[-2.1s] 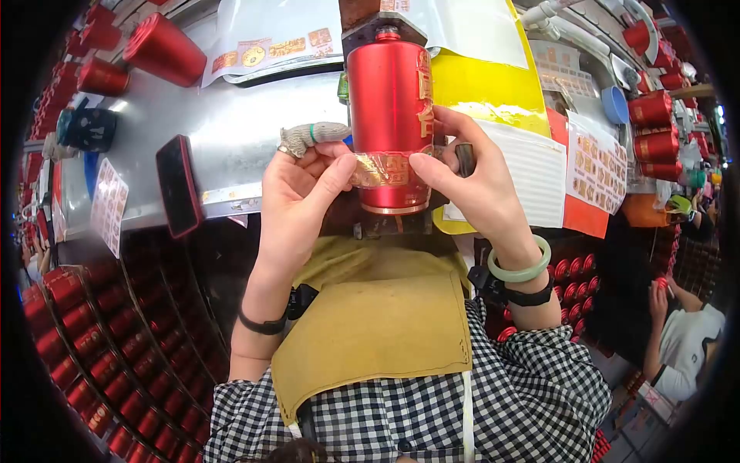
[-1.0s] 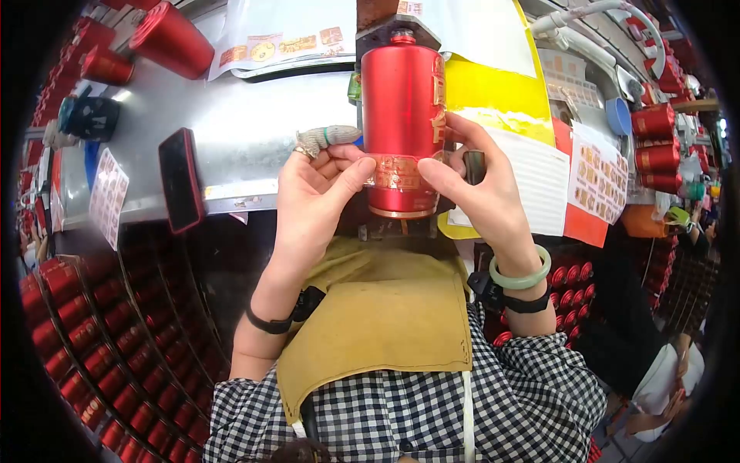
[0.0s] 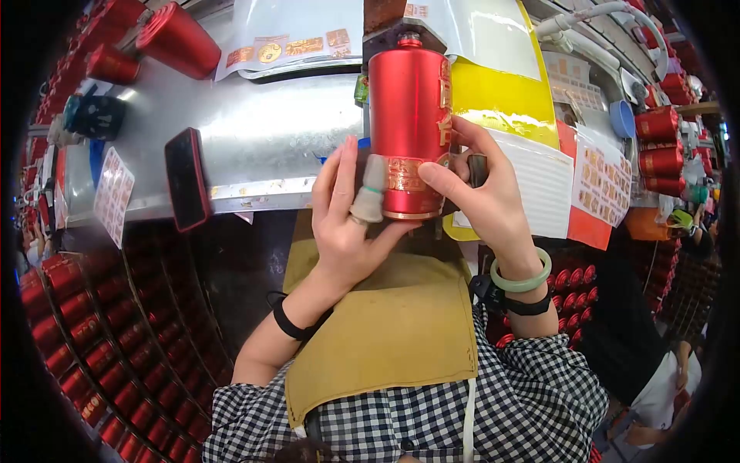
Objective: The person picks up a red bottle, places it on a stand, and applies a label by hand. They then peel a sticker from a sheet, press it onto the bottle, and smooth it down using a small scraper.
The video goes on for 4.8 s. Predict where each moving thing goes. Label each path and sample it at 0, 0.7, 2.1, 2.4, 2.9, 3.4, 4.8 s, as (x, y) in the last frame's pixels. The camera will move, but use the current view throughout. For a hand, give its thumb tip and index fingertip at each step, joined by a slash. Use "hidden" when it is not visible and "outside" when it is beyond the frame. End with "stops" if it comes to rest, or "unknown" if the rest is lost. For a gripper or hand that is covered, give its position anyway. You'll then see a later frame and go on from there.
clear label strip with gold emblem: (441, 172) (404, 172) (386, 164) (387, 164) (388, 165) (389, 164) (397, 167)
small dark green scraper: (478, 170) (496, 177) (489, 188) (488, 188) (489, 188) (490, 180) (486, 171)
left hand: (408, 212)/(382, 159) (403, 211)/(365, 139) (401, 172)/(369, 105) (402, 171)/(373, 101) (407, 173)/(374, 103) (416, 171)/(381, 103) (428, 175)/(381, 102)
right hand: (423, 170)/(439, 118) (451, 175)/(456, 152) (453, 170)/(446, 172) (454, 170)/(446, 173) (453, 170)/(444, 175) (455, 168)/(448, 175) (488, 162)/(492, 142)

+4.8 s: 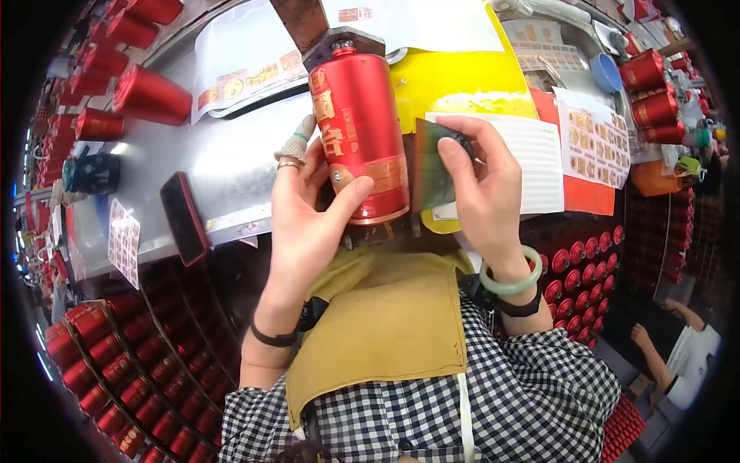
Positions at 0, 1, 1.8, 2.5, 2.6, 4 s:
clear label strip with gold emblem: (343, 178) (367, 177) stops
small dark green scraper: (437, 162) (438, 173) (438, 177) (442, 171) (447, 173) (448, 204)
left hand: (371, 181)/(320, 119) (388, 210)/(321, 132) (353, 187)/(325, 131) (350, 197)/(321, 136) (356, 198)/(322, 136) (387, 200)/(340, 125)
right hand: (437, 153)/(438, 131) (395, 186)/(402, 142) (392, 195)/(395, 139) (403, 179)/(404, 143) (413, 177)/(409, 145) (429, 197)/(432, 185)

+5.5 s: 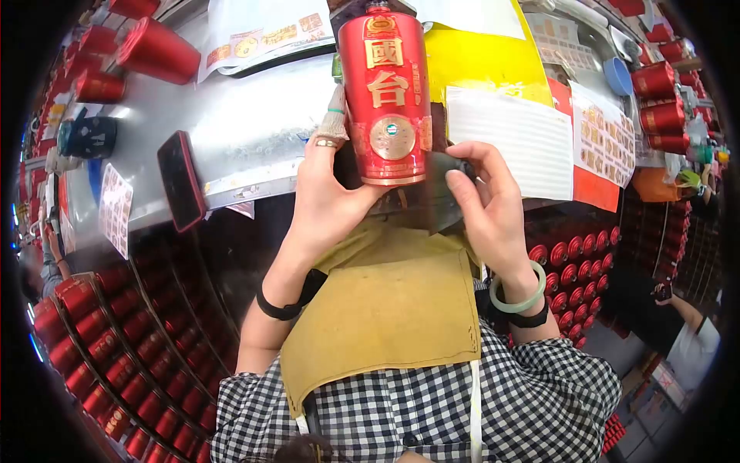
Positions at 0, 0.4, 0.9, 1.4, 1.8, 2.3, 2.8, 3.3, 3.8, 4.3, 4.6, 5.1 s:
red bottle with gold lettering: (386, 95) (386, 96) (386, 94) (385, 96) (384, 96) (380, 95) (373, 95) (377, 94) (375, 92) stops
clear label strip with gold emblem: (392, 137) (396, 136) (397, 134) (394, 136) (393, 133) (387, 137) (360, 145) (357, 145) (353, 144) stops
small dark green scraper: (446, 188) (453, 177) (448, 187) (445, 191) (464, 179) (481, 153) (389, 182) (489, 105) (435, 91) (385, 83) (386, 75) (376, 148)
left hand: (394, 178)/(343, 97) (370, 158)/(339, 92) (361, 159)/(342, 94) (374, 177)/(368, 158) (409, 180)/(427, 163) (405, 168)/(398, 113) (385, 170)/(341, 101) (378, 175)/(384, 153) (387, 169)/(337, 99) (389, 172)/(328, 97) (390, 180)/(325, 97) (379, 181)/(324, 102)
right hand: (454, 176)/(451, 154) (465, 166)/(459, 142) (459, 172)/(455, 149) (457, 174)/(454, 155) (478, 162)/(471, 143) (498, 136)/(491, 114) (431, 193)/(404, 185) (500, 114)/(502, 89) (404, 195)/(376, 186) (426, 98)/(411, 76) (421, 102)/(408, 84) (404, 148)/(385, 135)

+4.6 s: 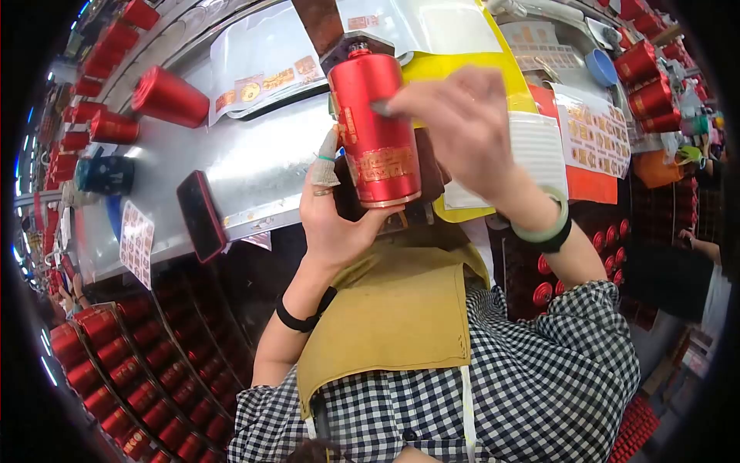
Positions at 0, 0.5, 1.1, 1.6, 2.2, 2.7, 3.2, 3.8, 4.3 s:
clear label strip with gold emblem: (356, 170) (360, 169) (360, 170) (389, 162) (393, 164) (390, 162) (405, 161) stops
small dark green scraper: (382, 108) (380, 169) (366, 207) (437, 77) (441, 121) (391, 155) (407, 135) (410, 125) (459, 113)
left hand: (397, 198)/(334, 131) (388, 201)/(333, 136) (398, 187)/(323, 124) (395, 192)/(353, 132) (384, 190)/(384, 154) (400, 191)/(339, 130) (403, 190)/(334, 131) (402, 193)/(342, 131) (380, 142)/(342, 100)
right hand: (414, 127)/(401, 113) (403, 167)/(386, 158) (396, 196)/(380, 192) (439, 86)/(435, 71) (448, 127)/(447, 113) (421, 161)/(407, 155) (425, 144)/(412, 130) (427, 135)/(419, 121) (458, 117)/(462, 99)

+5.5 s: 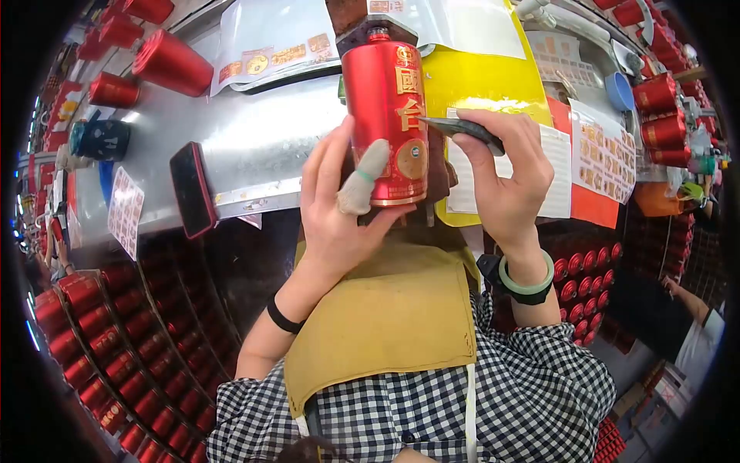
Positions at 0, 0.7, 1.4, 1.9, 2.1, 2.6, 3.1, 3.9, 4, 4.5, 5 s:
clear label strip with gold emblem: (412, 159) (388, 159) (384, 160) (368, 161) (361, 161) (368, 160) (366, 161) (390, 160) stops
small dark green scraper: (462, 131) (387, 167) (487, 108) (397, 169) (391, 147) (422, 116) (367, 211) (400, 196) (384, 257) (449, 217) (449, 233)
left hand: (396, 195)/(359, 129) (386, 195)/(356, 134) (387, 187)/(412, 154) (384, 194)/(352, 143) (382, 195)/(351, 142) (397, 194)/(358, 134) (385, 189)/(352, 131) (388, 195)/(344, 132) (377, 190)/(353, 149) (373, 197)/(378, 187) (396, 190)/(416, 189)
right hand: (459, 139)/(466, 120) (410, 172)/(403, 162) (488, 105)/(498, 87) (421, 174)/(411, 164) (418, 169)/(407, 161) (445, 125)/(433, 113) (409, 200)/(399, 198) (428, 221)/(409, 210) (417, 256)/(400, 248) (449, 196)/(449, 186) (456, 208)/(455, 201)

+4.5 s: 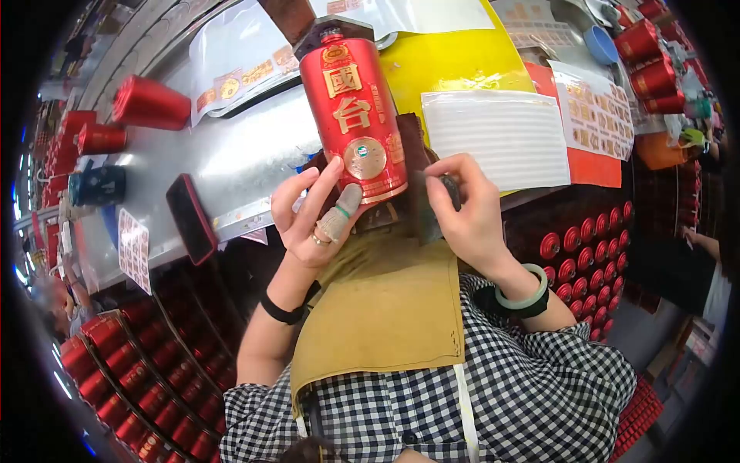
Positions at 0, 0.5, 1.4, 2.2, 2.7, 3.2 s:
clear label strip with gold emblem: (364, 157) (362, 157) (383, 151) (379, 155) (377, 158) (349, 163)
small dark green scraper: (437, 204) (439, 220) (429, 137) (333, 187) (326, 140) (347, 27)
left hand: (357, 197)/(356, 187) (376, 187)/(394, 182) (376, 191)/(312, 135) (383, 187)/(316, 137) (374, 191)/(305, 136) (370, 187)/(300, 133)
right hand: (433, 182)/(432, 172) (443, 194)/(440, 186) (440, 141)/(418, 109) (369, 181)/(339, 174) (352, 130)/(328, 116) (368, 50)/(348, 41)

